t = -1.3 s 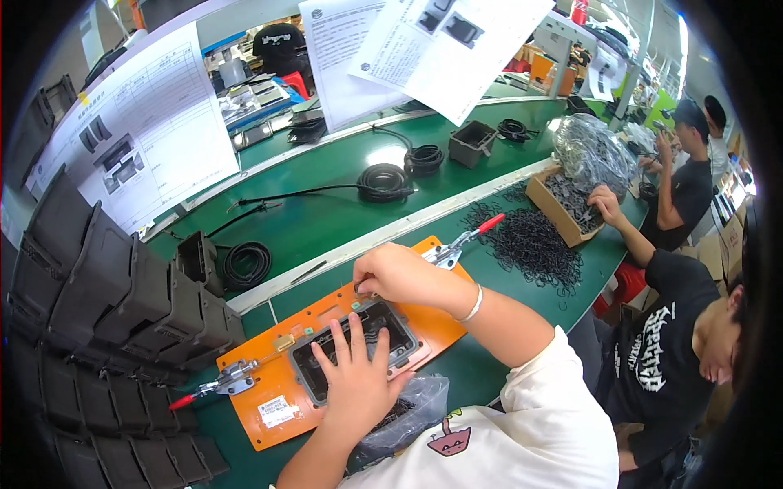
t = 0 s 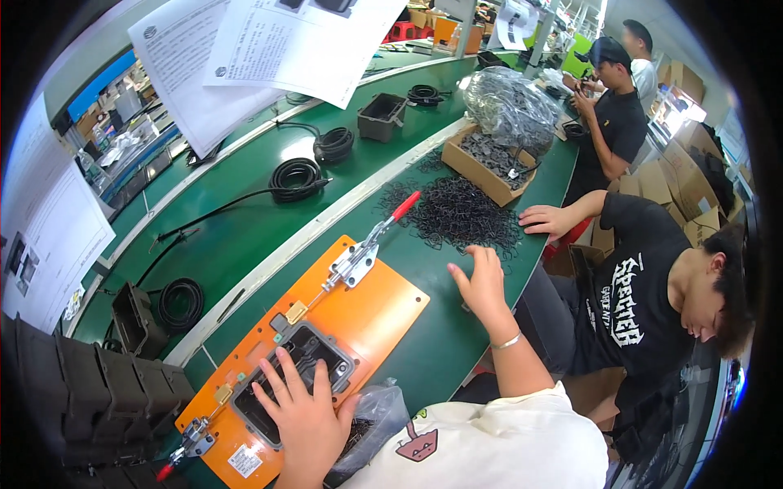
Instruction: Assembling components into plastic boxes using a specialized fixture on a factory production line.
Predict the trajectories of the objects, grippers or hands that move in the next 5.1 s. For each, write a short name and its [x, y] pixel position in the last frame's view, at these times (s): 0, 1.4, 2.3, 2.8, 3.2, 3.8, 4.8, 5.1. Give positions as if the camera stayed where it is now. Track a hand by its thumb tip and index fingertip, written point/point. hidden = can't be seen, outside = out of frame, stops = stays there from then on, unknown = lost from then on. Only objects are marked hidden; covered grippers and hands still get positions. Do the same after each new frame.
clear plastic bag of metal pins: [367, 428] [367, 428] [367, 428] [367, 428] [367, 428] [374, 433] [359, 439] [358, 442]
small gray latch clip: hidden [344, 347] [316, 394] [246, 350] [239, 362] [228, 380] stops
left hand: [356, 398]/[319, 367] [358, 395]/[326, 368] [335, 407]/[313, 382] [368, 407]/[328, 366] [371, 404]/[333, 369] [363, 439]/[357, 421] [342, 453]/[316, 460] [327, 454]/[315, 460]
right hand: [451, 270]/[469, 249] [358, 339]/[341, 332] [323, 392]/[312, 380] [253, 357]/[246, 347] [242, 382]/[240, 369] [317, 400]/[314, 394] [379, 410]/[390, 390] [388, 431]/[404, 420]

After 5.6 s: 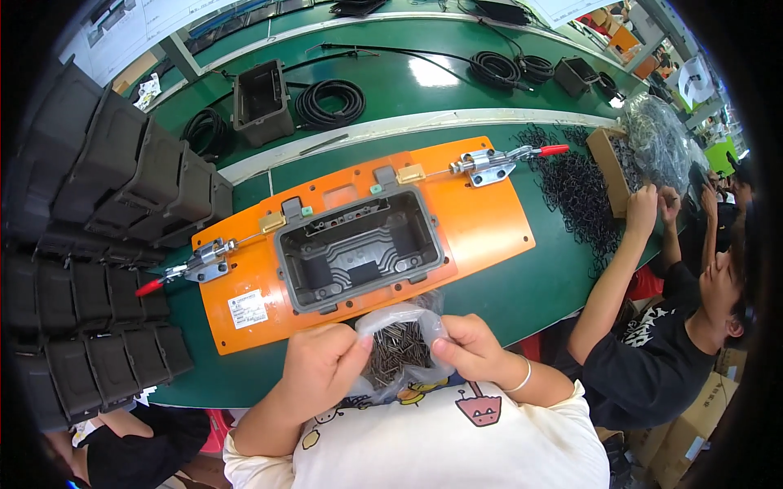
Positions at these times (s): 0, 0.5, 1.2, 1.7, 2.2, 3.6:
clear plastic bag of metal pins: [399, 348] [390, 343] [374, 347] [380, 341] [380, 343] [374, 345]
red-handled toggle clamp: [202, 263] [202, 263] [202, 263] [202, 263] [202, 263] [184, 270]
left hand: [371, 344]/[350, 359] [385, 402]/[382, 393] [333, 396]/[331, 394] [360, 374]/[359, 365] [348, 375]/[355, 362] [249, 259]/[244, 246]
right hand: [428, 346]/[437, 352] [431, 363]/[450, 342] [422, 404]/[427, 396] [403, 366]/[402, 350] [410, 375]/[405, 364] [322, 216]/[316, 194]

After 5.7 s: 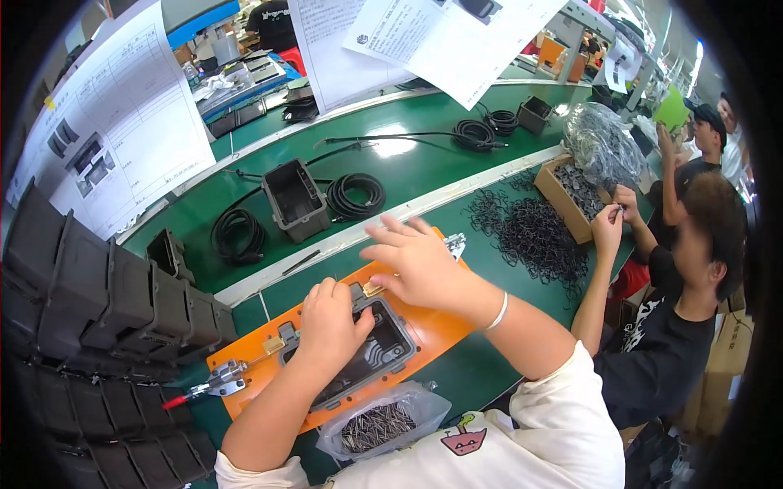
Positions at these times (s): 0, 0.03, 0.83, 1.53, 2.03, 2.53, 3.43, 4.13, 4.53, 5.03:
dark gray plastic box: [355, 352] [357, 351] [343, 358] [342, 341] [400, 149] [415, 142] stops
dark gray plastic box: [295, 199] [295, 199] [295, 199] [295, 199] [295, 199] [305, 182] [303, 410] [328, 372] [332, 369] [339, 361]
small gray latch clip: [356, 292] [359, 292] [361, 287] [395, 283] hidden hidden hidden hidden hidden hidden
small gray latch clip: [286, 331] [286, 331] [286, 328] [306, 305] hidden hidden hidden hidden hidden hidden
left hand: [365, 313]/[348, 302] [366, 312]/[349, 301] [308, 387]/[282, 399] [301, 358]/[286, 367] [332, 358]/[312, 345] [336, 359]/[316, 344] [317, 427]/[292, 364] unknown
right hand: [385, 265]/[376, 256] [385, 268]/[375, 257] [402, 316]/[405, 295] [404, 345]/[439, 347] [450, 143]/[458, 145] [334, 222]/[317, 188] [429, 347]/[421, 348] [383, 400]/[371, 375] [382, 403]/[370, 378] [384, 402]/[372, 372]

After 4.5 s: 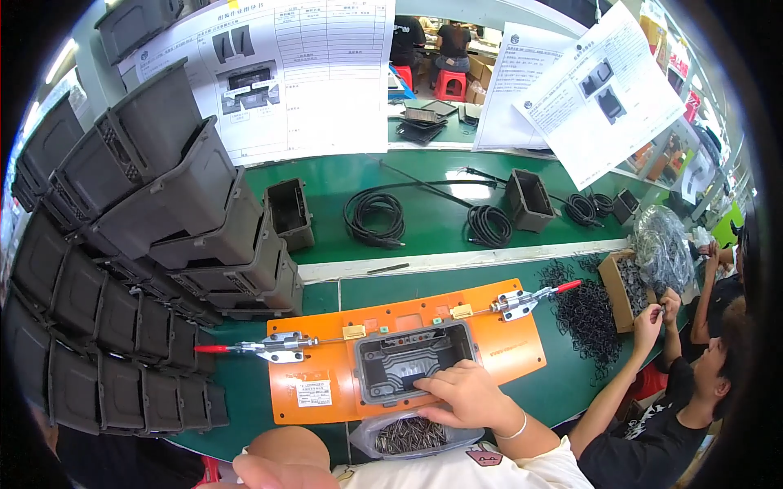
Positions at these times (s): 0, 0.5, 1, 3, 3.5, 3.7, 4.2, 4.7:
dark gray plastic box: [289, 213] [289, 213] [306, 213] [349, 267] [354, 274] stops
left hand: outside [410, 273]/[395, 217] [349, 245]/[323, 229] [386, 290]/[373, 274] outside/[354, 475] [230, 419]/outside [297, 370]/[346, 464] [306, 368]/[354, 445]
right hand: [422, 413]/[421, 388] [424, 413]/[424, 383] [425, 413]/[423, 383] [416, 412]/[414, 382] [555, 470]/[514, 479] [591, 467]/outside [487, 456]/[449, 448] [468, 450]/[443, 441]

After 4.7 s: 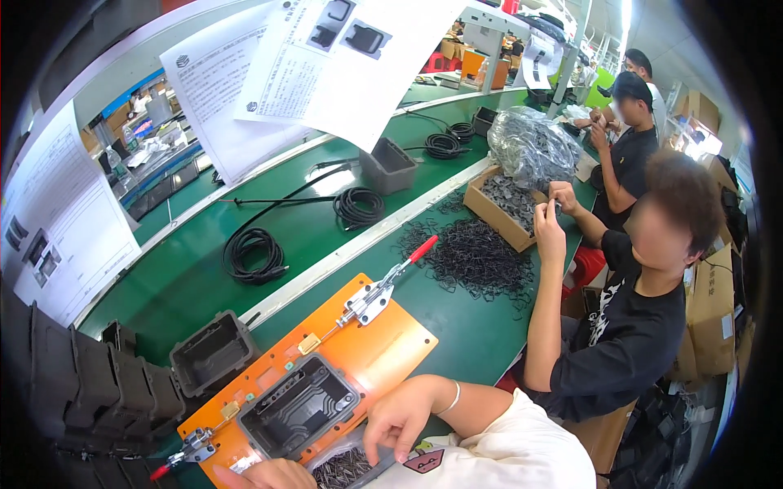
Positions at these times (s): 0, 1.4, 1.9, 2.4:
left hand: [202, 468]/outside outside stops

